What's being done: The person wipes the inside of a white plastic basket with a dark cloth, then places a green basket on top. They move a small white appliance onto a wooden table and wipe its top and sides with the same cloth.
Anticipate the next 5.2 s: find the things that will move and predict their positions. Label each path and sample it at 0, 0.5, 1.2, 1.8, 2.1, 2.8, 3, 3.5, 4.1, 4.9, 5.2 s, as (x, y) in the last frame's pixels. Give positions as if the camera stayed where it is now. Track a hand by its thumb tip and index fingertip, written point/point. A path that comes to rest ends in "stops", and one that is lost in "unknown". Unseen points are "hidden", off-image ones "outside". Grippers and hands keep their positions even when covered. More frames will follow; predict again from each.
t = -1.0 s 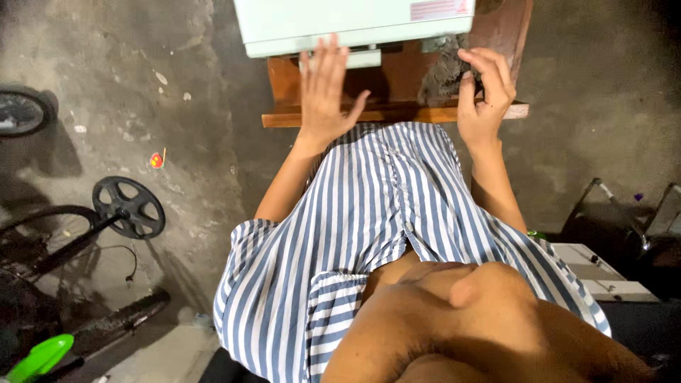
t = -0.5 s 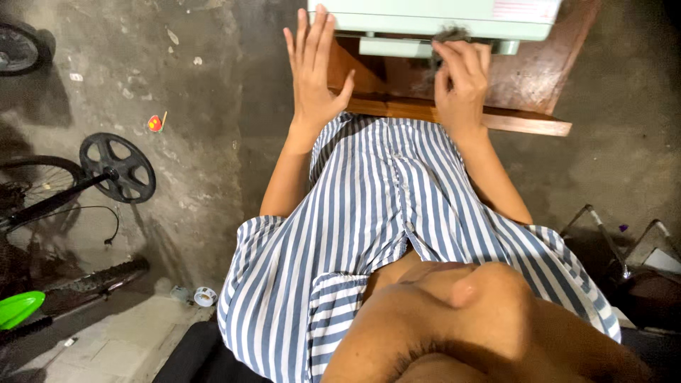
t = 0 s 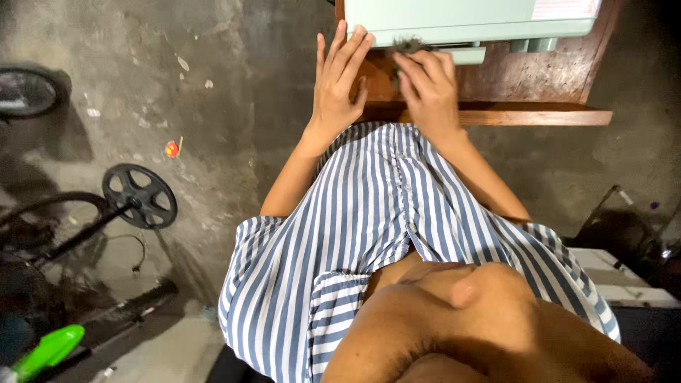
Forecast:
dark cloth: (408, 55) (396, 65) (389, 69) (398, 60) (360, 32) (366, 40) (363, 49) (444, 66) (522, 51) (551, 50) (551, 50)
toaster oven door with handle: (447, 53) (447, 53) (447, 53) (447, 53) (447, 53) (447, 53) (447, 53) (447, 53) (405, 34) (412, 57) (409, 64)
left hand: (358, 76)/(370, 37) (336, 58)/(353, 45) (338, 67)/(353, 49) (331, 74)/(341, 38) (327, 69)/(333, 31) (336, 80)/(344, 42) (333, 80)/(340, 40) (348, 66)/(358, 39) (383, 68)/(394, 31) (387, 97)/(395, 71) (377, 70)/(369, 34)
right hand: (408, 77)/(403, 60) (399, 84)/(393, 69) (401, 83)/(396, 71) (398, 83)/(396, 64) (373, 66)/(368, 49) (379, 54)/(371, 39) (384, 66)/(379, 49) (458, 73)/(454, 55) (525, 62)/(525, 43) (460, 74)/(460, 60) (461, 71)/(461, 57)

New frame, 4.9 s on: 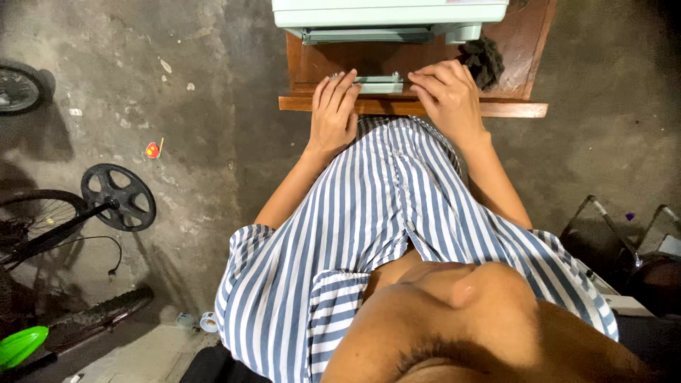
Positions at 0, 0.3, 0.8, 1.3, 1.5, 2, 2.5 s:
left hand: (350, 106)/(356, 81) (338, 78)/(327, 44) (344, 77)/(317, 31) (345, 82)/(320, 32) (347, 83)/(323, 30) (348, 82)/(325, 27) (348, 79)/(328, 23)
right hand: (414, 87)/(413, 74) (416, 85)/(415, 71) (420, 82)/(447, 28) (420, 86)/(446, 31) (419, 87)/(444, 32) (413, 89)/(440, 33) (411, 90)/(438, 32)

